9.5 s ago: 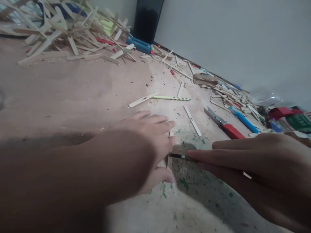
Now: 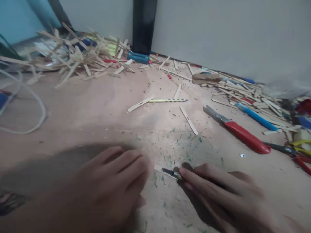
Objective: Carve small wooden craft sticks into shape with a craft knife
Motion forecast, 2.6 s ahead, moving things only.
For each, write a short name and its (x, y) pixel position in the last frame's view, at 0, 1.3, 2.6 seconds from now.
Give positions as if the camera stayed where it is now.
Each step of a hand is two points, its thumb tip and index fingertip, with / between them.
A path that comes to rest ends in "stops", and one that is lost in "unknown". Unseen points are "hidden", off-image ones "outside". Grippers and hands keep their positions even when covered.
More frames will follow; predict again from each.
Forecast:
craft knife with wooden handle: (177, 174) (179, 179) (179, 182)
small wooden craft stick: (160, 170) (162, 180) (160, 178)
left hand: (140, 186)/(149, 182) (159, 219)/(158, 184) (148, 211)/(157, 182)
right hand: (189, 180)/(176, 172) (188, 186)/(175, 183) (191, 191)/(177, 182)

